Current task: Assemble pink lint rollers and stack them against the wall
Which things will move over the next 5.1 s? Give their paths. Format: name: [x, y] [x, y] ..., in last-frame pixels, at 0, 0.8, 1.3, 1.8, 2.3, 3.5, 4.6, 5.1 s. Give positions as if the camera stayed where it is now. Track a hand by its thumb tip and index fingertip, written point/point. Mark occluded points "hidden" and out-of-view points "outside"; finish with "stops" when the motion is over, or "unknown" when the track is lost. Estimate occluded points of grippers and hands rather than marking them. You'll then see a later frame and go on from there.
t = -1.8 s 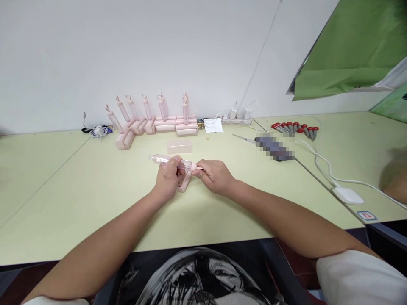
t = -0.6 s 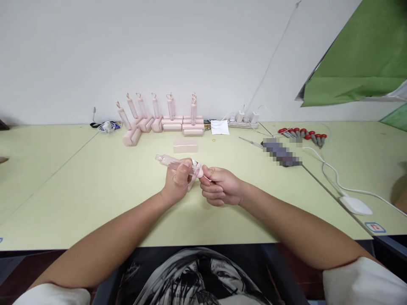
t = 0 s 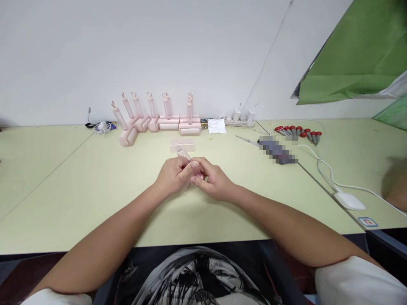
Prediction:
clear tube roller handle: [187, 160] [200, 165] [201, 167] [202, 168] [203, 169] [205, 171] [206, 168] [207, 167]
pink roller head with white roll: [186, 184] [178, 150] [181, 155] [184, 159] [186, 160] [189, 163] stops
left hand: [198, 162]/[191, 177] [185, 155]/[178, 148] [185, 155]/[184, 153] [189, 160]/[187, 156] [190, 163]/[188, 156] [195, 165]/[190, 162] [183, 150]/[179, 157] [184, 153]/[182, 156]
right hand: [192, 179]/[189, 166] [196, 173]/[198, 166] [195, 173]/[195, 167] [195, 167]/[191, 168] [195, 169]/[198, 175] [195, 169]/[200, 177] [195, 169]/[202, 174] [197, 167]/[201, 173]

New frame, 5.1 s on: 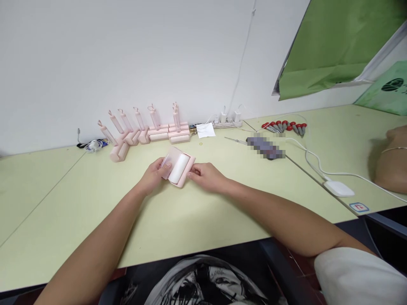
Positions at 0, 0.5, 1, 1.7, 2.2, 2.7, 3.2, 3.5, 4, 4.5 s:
clear tube roller handle: [198, 173] [199, 173] [198, 173] [181, 161] [151, 126] [154, 127] hidden hidden hidden [154, 125]
pink handle cap with loop: hidden hidden hidden [193, 159] [150, 114] stops
pink roller head with white roll: [181, 169] [181, 168] [182, 170] [165, 166] [154, 141] [160, 141] stops
translucent roller cover: [170, 163] [172, 163] [177, 168] [147, 168] [147, 146] [154, 144] hidden hidden hidden hidden
pink lint roller with clear handle: [144, 130] [144, 130] [144, 130] [144, 130] [144, 130] [144, 130] [144, 130] [144, 130] [144, 134] [132, 117]
pink lint roller with clear handle: [132, 131] [132, 131] [132, 131] [132, 131] [132, 131] [132, 131] [132, 131] [132, 131] [132, 135] [114, 117]
left hand: [173, 162]/[172, 165] [173, 164]/[172, 163] [180, 169]/[179, 167] [160, 159]/[169, 165] [146, 154]/[154, 158] [159, 156]/[161, 157] [162, 157]/[163, 156] [164, 158]/[164, 156] [166, 158]/[167, 158] [162, 155]/[163, 158]
right hand: [188, 174]/[193, 179] [188, 174]/[193, 179] [188, 175]/[194, 180] [187, 164]/[185, 155] [148, 118]/[152, 117] [149, 117]/[152, 112] [127, 109]/[125, 100] [119, 110]/[122, 103] [121, 113]/[125, 114] [98, 80]/[108, 84]

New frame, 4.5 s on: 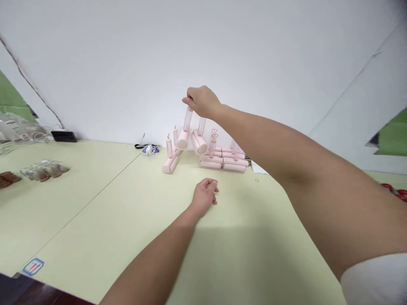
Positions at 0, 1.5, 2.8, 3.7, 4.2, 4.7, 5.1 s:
pink lint roller with clear handle: [200, 136] [250, 203] [257, 207] [267, 212] [297, 192] [302, 190] [278, 203]
pink lint roller with clear handle: [185, 132] [219, 192] [223, 198] stops
translucent roller cover: hidden [254, 217] [262, 224] [258, 218] [262, 220] [273, 197] [277, 201]
white adhesive roll: hidden hidden hidden hidden [285, 191] [289, 189] [263, 204]
left hand: [217, 182]/[216, 184] [223, 189]/[213, 190] [223, 190]/[222, 192] [264, 228]/[249, 202] [262, 223]/[250, 193] [263, 203]/[263, 190] [275, 206]/[261, 193]
right hand: [183, 98]/[188, 103] [256, 218]/[253, 202] [260, 218]/[260, 211] [277, 214]/[261, 208] [302, 185]/[297, 188] [307, 184]/[302, 188] [284, 206]/[265, 196]

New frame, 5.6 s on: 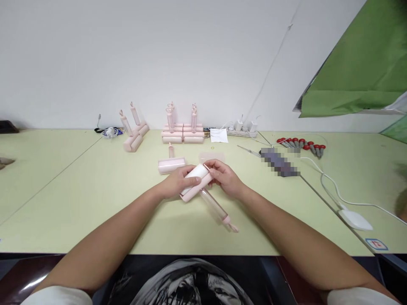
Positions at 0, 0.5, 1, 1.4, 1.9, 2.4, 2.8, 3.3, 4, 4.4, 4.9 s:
pink lint roller with clear handle: [199, 187] [193, 195] [194, 192] [199, 191] [209, 189] [208, 195] stops
white adhesive roll: [196, 174] [195, 183] [195, 180] [197, 177] [202, 177] [194, 167] [196, 172] [192, 170] [192, 171] [195, 167] [191, 162]
round pink end plug: hidden hidden hidden hidden hidden hidden [209, 167] [209, 175] [209, 175] [212, 168] [219, 170]
left hand: [203, 179]/[204, 176] [198, 188]/[196, 185] [199, 185]/[195, 182] [203, 180]/[196, 180] [208, 177]/[199, 178] [200, 168]/[194, 167] [202, 178]/[200, 170] [195, 168]/[189, 157] [196, 169]/[190, 160] [198, 168]/[190, 161] [191, 162]/[178, 155]
right hand: [208, 170]/[204, 166] [202, 187]/[205, 179] [202, 182]/[206, 175] [205, 179]/[209, 174] [212, 175]/[213, 171] [212, 179]/[210, 179] [211, 175]/[205, 161] [207, 179]/[204, 172] [206, 178]/[204, 172] [210, 171]/[206, 163] [221, 173]/[219, 171]

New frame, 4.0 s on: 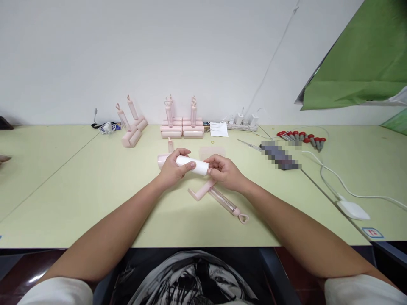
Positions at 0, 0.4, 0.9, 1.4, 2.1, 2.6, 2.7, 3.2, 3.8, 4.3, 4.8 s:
white adhesive roll: [193, 165] [195, 161] [191, 157] [197, 161] [213, 152] [237, 144] [237, 146] [240, 144] [232, 143] [228, 146] [229, 147]
round pink end plug: [210, 169] [212, 162] [219, 164] [216, 169] stops
round pink end plug: hidden hidden hidden [180, 158] [191, 162] [194, 171] [194, 171] [197, 172] [197, 168] [202, 172] [204, 165]
left hand: [196, 163]/[190, 155] [198, 162]/[191, 156] [191, 156]/[178, 149] [197, 161]/[179, 155] [197, 159]/[185, 160] [200, 174]/[195, 169] [201, 175]/[195, 170] [197, 179]/[200, 175] [195, 167]/[194, 171] [194, 169]/[196, 168] [198, 153]/[199, 148]
right hand: [207, 172]/[204, 166] [210, 166]/[207, 157] [221, 167]/[219, 165] [216, 160]/[211, 157] [226, 149]/[225, 149] [247, 137]/[245, 139] [246, 138]/[246, 140] [248, 137]/[248, 139] [229, 145]/[232, 141] [224, 154]/[226, 150] [219, 170]/[221, 170]

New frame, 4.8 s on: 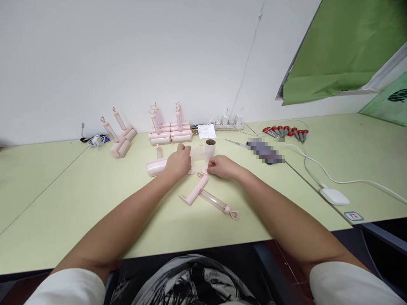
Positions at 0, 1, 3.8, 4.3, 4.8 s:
pink lint roller with clear handle: [198, 190] [198, 190] [185, 176] [179, 174] [183, 179]
round pink end plug: [205, 170] [200, 164] hidden [197, 165] [197, 165]
left hand: [187, 157]/[188, 151] [194, 170]/[193, 151] [186, 175]/[192, 171] [181, 176]/[187, 169] [185, 178]/[192, 174]
right hand: [209, 171]/[211, 171] [202, 167]/[203, 167] [199, 186]/[206, 181] [255, 143]/[262, 131] [248, 145]/[256, 128]

